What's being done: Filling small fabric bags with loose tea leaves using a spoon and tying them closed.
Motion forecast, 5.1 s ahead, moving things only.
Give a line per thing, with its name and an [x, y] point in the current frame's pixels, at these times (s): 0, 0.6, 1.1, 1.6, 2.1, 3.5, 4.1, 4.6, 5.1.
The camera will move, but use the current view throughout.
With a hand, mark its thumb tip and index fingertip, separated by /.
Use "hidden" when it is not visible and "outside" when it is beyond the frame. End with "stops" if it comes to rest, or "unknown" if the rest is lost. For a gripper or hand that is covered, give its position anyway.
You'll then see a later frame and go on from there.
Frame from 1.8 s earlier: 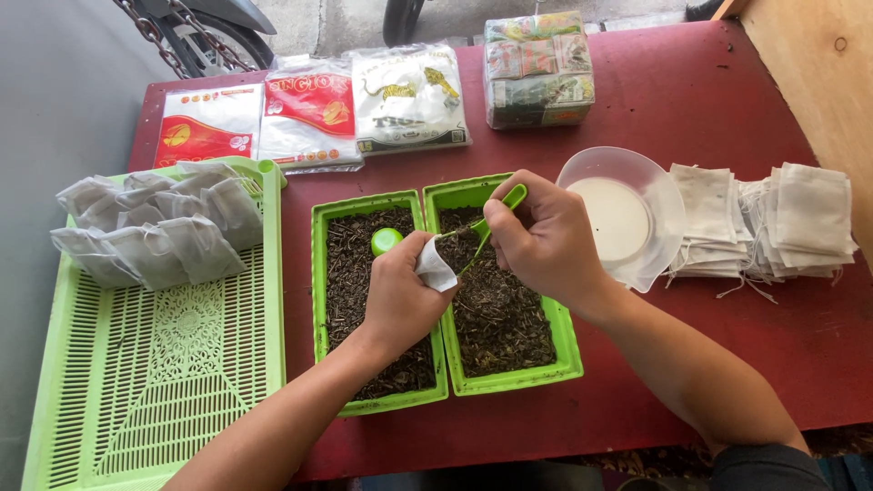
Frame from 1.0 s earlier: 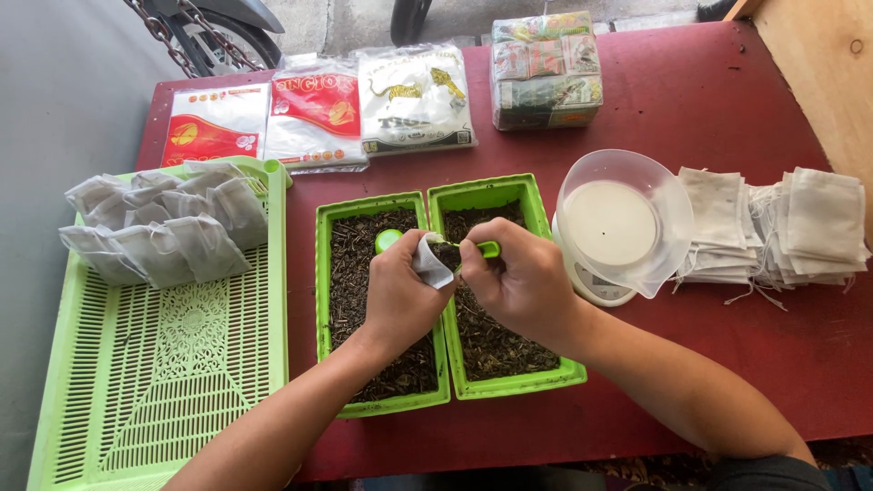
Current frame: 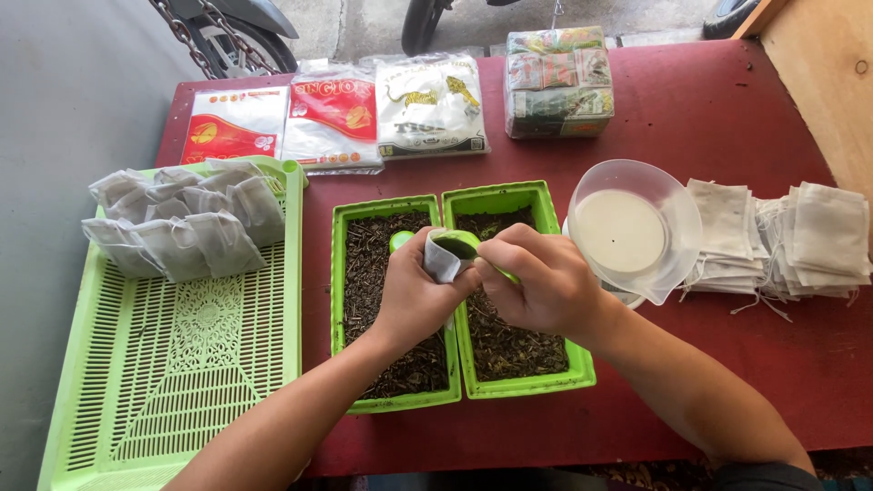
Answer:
green plastic spoon: [471, 247] [473, 244] [468, 253] [511, 230] [513, 232] [513, 211] [513, 218] [508, 251] [502, 264]
small white drawstring fabric bag: [441, 259] [439, 261] [432, 260] [440, 267] [452, 273] stops
left hand: [477, 271]/[465, 251] [484, 276]/[469, 256] [477, 271]/[455, 250] [475, 275]/[458, 244] [489, 291]/[462, 252] [468, 279]/[454, 247] stops
right hand: [484, 254]/[480, 257] [492, 267]/[480, 263] [491, 291]/[485, 290] [521, 220]/[522, 221] [522, 223]/[524, 217] [530, 231]/[525, 228] [529, 230]/[521, 223] [502, 247]/[524, 257] [493, 249]/[518, 269]

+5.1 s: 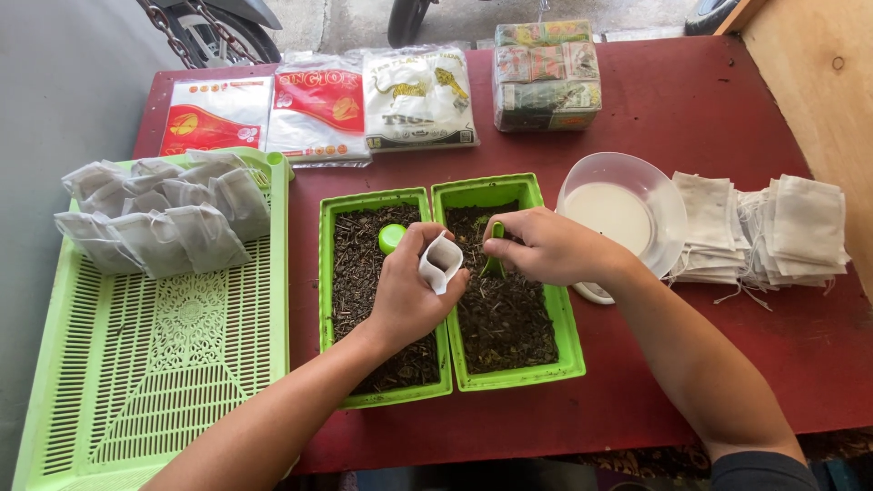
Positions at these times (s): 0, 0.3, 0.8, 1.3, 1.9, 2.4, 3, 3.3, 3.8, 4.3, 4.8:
green plastic spoon: [494, 255] [493, 254] [512, 233] [520, 219] [520, 217] [522, 220] [526, 212] [526, 212] [519, 218] [518, 210] [504, 221]
left hand: [463, 272]/[448, 237] [461, 267]/[449, 237] [461, 265]/[449, 238] [460, 266]/[449, 238] [459, 265]/[448, 238] [459, 266]/[447, 238] [459, 266]/[448, 239] [459, 267]/[447, 238] [460, 269]/[448, 239] [474, 274]/[457, 240] [482, 274]/[461, 234]
right hand: [485, 240]/[510, 259] [487, 242]/[505, 265] [510, 206]/[510, 227] [526, 176]/[530, 197] [529, 174]/[531, 190] [526, 176]/[531, 192] [534, 169]/[537, 183] [536, 173]/[538, 185] [530, 173]/[530, 188] [538, 164]/[534, 179] [525, 179]/[515, 195]

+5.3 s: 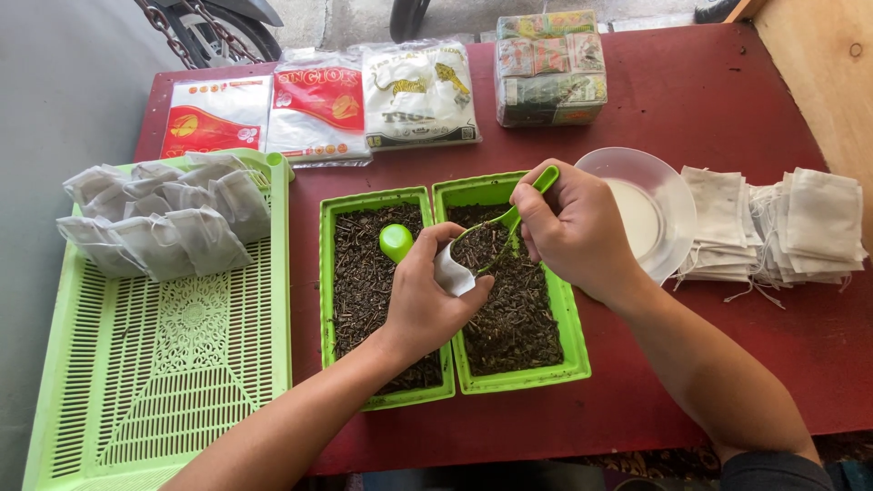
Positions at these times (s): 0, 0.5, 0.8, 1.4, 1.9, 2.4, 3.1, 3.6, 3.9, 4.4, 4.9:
green plastic spoon: [502, 225] [486, 235] [480, 234] [458, 255] [452, 263] [463, 254] [457, 250] [459, 253] [519, 218] [505, 263] [501, 282]
small white drawstring fabric bag: [453, 273] [453, 275] [452, 269] [438, 264] [436, 264] [431, 264] [431, 264] [436, 267] stops
left hand: [484, 281]/[461, 234] [488, 280]/[460, 220] [487, 287]/[454, 217] [467, 271]/[459, 252] [465, 272]/[461, 252] [470, 270]/[461, 254] stops
right hand: [522, 189]/[512, 204] [498, 211]/[484, 227] [492, 217]/[485, 224] [464, 267]/[455, 264] [467, 297]/[457, 283] [480, 286]/[474, 275] [475, 267]/[460, 256] [470, 266]/[461, 256] [531, 199]/[528, 198] [513, 246]/[503, 249] [496, 261]/[495, 274]

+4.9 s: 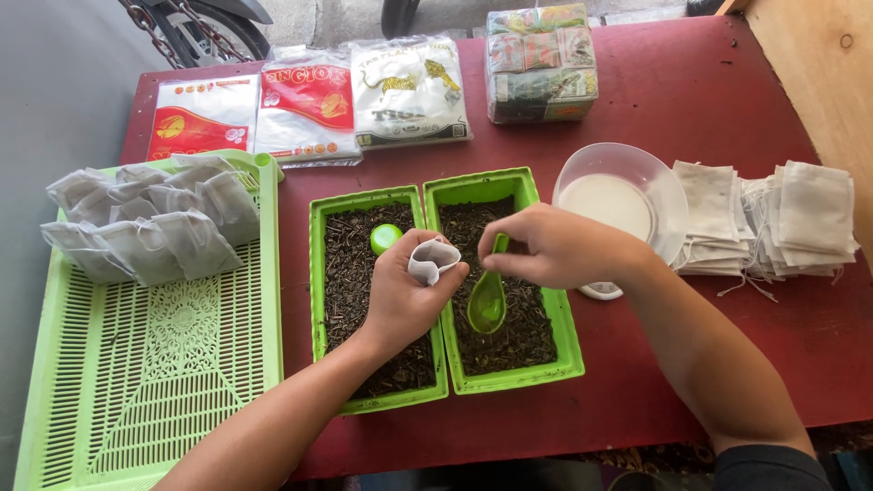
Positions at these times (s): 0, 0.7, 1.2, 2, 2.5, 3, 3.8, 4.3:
green plastic spoon: [491, 282] [500, 217] [511, 209] stops
small white drawstring fabric bag: [431, 262] [428, 261] [432, 266] [468, 244] [447, 243] [468, 244] [464, 255] [464, 260]
left hand: [466, 265]/[453, 250] [466, 265]/[451, 246] [466, 272]/[413, 219] [478, 277]/[472, 261] [457, 249]/[452, 266] [493, 281]/[474, 251] [489, 271]/[482, 261] [479, 278]/[474, 246]
right hand: [489, 259]/[488, 273] [508, 197]/[517, 143] [428, 295]/[425, 255] [485, 220]/[469, 193] [459, 245]/[460, 236] [484, 248]/[490, 237] [497, 245]/[491, 253] [502, 255]/[498, 257]

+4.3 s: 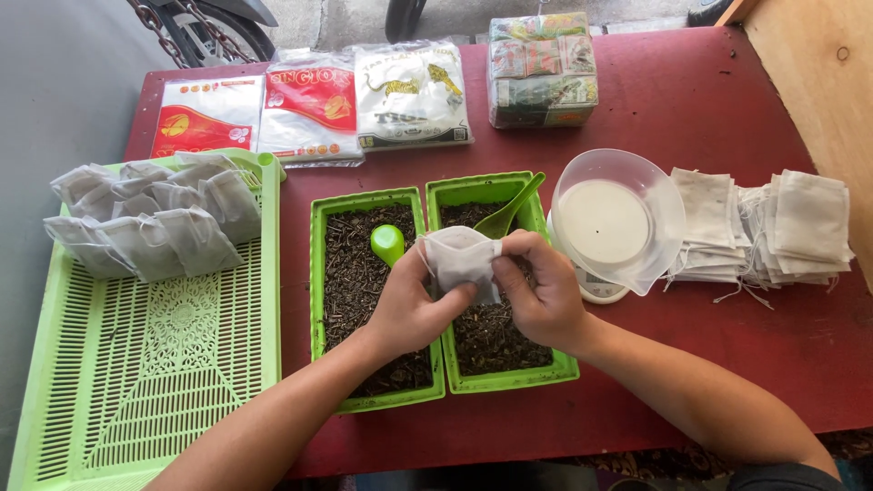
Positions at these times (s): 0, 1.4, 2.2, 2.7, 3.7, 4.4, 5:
small white drawstring fabric bag: [462, 262] [455, 248] [474, 268] [486, 278] [484, 298] [502, 276] [506, 261]
left hand: [477, 280]/[472, 248] [478, 276]/[462, 271] [426, 244]/[456, 239] [440, 247]/[461, 262] [466, 268]/[471, 288] [412, 236]/[421, 265] [434, 234]/[439, 226]
right hand: [500, 257]/[496, 259] [488, 252]/[488, 262] [496, 250]/[495, 252] [473, 281]/[491, 238] [472, 277]/[471, 275] [478, 264]/[477, 263] [508, 232]/[505, 233]

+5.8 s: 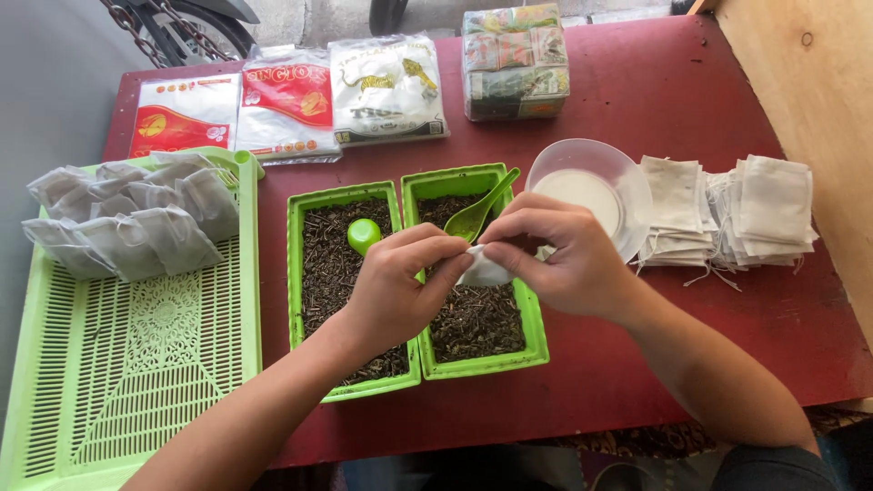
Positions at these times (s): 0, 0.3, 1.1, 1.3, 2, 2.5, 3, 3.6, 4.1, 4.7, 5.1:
small white drawstring fabric bag: [486, 266] [569, 227] [585, 199] [585, 193] [572, 192] [579, 185] [588, 186] [588, 186] [588, 186] [588, 186] [572, 185]
left hand: [470, 252]/[474, 255] [556, 202]/[553, 206] [565, 182]/[560, 178] [564, 176]/[559, 174] [553, 184]/[548, 170] [565, 183]/[570, 148] [527, 234]/[536, 220] [457, 276]/[450, 273] [461, 291]/[458, 287] [461, 283]/[466, 274] [548, 201]/[546, 196]
right hand: [483, 245]/[480, 241] [570, 195]/[566, 191] [589, 165]/[585, 162] [587, 158]/[583, 155] [581, 173]/[578, 144] [585, 175]/[578, 145] [522, 219]/[527, 219] [445, 272]/[464, 276] [461, 286]/[472, 290] [461, 281]/[472, 282] [590, 151]/[591, 152]

